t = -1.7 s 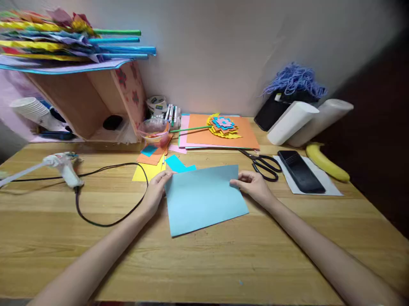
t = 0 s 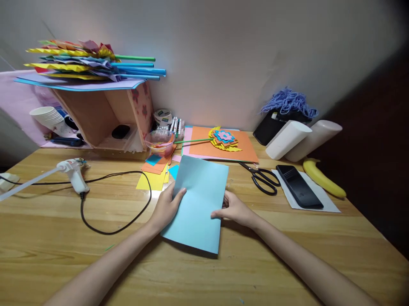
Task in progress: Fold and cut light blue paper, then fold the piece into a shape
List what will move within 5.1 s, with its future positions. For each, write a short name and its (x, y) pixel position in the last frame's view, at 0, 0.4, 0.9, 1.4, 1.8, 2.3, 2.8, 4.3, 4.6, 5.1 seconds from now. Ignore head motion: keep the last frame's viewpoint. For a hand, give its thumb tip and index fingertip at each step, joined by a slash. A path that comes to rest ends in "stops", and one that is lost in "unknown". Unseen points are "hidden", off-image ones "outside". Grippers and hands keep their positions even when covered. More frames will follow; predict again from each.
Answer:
light blue paper sheet: (198, 202) (193, 200) (193, 205) (195, 210) (195, 211) (195, 211) (194, 207) (197, 210) stops
left hand: (186, 188)/(188, 182) (182, 186)/(183, 184) (184, 188)/(186, 185) (187, 191)/(188, 183) (187, 192)/(188, 187) (186, 191)/(188, 188) (183, 189)/(185, 184) (186, 191)/(188, 191) stops
right hand: (211, 215)/(208, 197) (206, 192)/(208, 191) (213, 183)/(214, 173) (215, 183)/(219, 174) (213, 183)/(220, 176) (214, 182)/(218, 177) (217, 180)/(215, 170) (218, 177)/(222, 181) stops

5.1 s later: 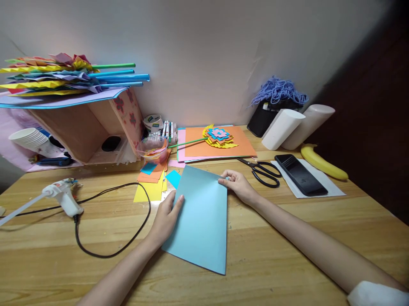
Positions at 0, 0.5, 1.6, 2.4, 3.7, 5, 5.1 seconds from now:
light blue paper sheet: (199, 218) (202, 212) (189, 228) (191, 192) (198, 188) stops
left hand: (184, 196)/(187, 195) (176, 191)/(186, 197) (166, 187)/(169, 186) (170, 188)/(168, 185) (173, 193)/(174, 187) stops
right hand: (218, 180)/(223, 181) (220, 180)/(220, 180) (225, 229)/(225, 234) (214, 185)/(221, 193) (228, 173)/(232, 174) stops

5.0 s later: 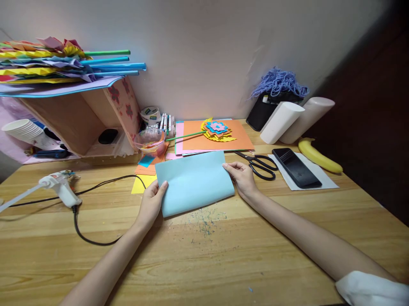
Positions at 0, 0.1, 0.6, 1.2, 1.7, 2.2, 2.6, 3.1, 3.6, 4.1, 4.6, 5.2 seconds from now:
left hand: (169, 182)/(172, 180) (169, 182)/(172, 180) (168, 181)/(171, 182) (170, 183)/(168, 190) (170, 183)/(170, 188) (169, 182)/(168, 189) stops
right hand: (223, 165)/(227, 168) (223, 165)/(226, 168) (224, 165)/(226, 168) (222, 166)/(226, 168) (222, 165)/(226, 167) (221, 166)/(225, 169) (222, 164)/(226, 164) (223, 164)/(224, 160) (222, 164)/(224, 159) (223, 165)/(227, 160) stops

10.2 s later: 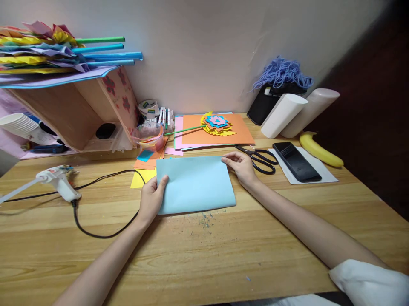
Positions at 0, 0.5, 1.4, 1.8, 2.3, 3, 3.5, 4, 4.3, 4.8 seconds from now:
light blue paper sheet: (195, 184) (196, 195) (198, 209) (201, 215) (203, 212) (197, 181) (198, 181) (197, 181) (200, 184) (200, 184)
left hand: (167, 177)/(165, 188) (164, 176)/(165, 166) (168, 186)/(170, 191) (200, 185)/(194, 184) (197, 178)/(194, 185) (177, 164)/(177, 173) (176, 164)/(177, 173) (177, 164)/(177, 172) (180, 165)/(180, 174) (181, 165)/(180, 174)
right hand: (222, 159)/(224, 157) (218, 164)/(220, 162) (213, 170)/(215, 169) (213, 171)/(215, 170) (214, 167)/(216, 166) (213, 183)/(206, 172) (209, 175)/(211, 176) (209, 175)/(211, 170) (210, 171)/(210, 171) (214, 163)/(219, 174)

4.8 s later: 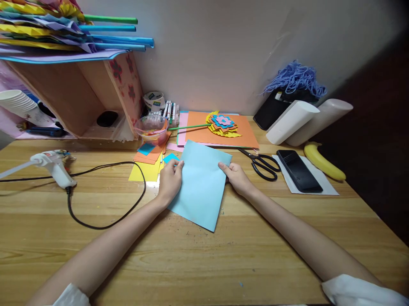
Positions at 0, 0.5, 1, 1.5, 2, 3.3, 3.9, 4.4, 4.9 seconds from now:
light blue paper sheet: (201, 184) (200, 185) (201, 185) (201, 186) (200, 182) (203, 158) stops
right hand: (217, 164)/(221, 175) (221, 161)/(226, 174) (226, 157)/(227, 169) (229, 156)/(232, 167) (216, 175)/(215, 176) (215, 176)/(212, 170) (215, 175)/(213, 173) (214, 186)/(210, 176) (216, 192)/(208, 176)

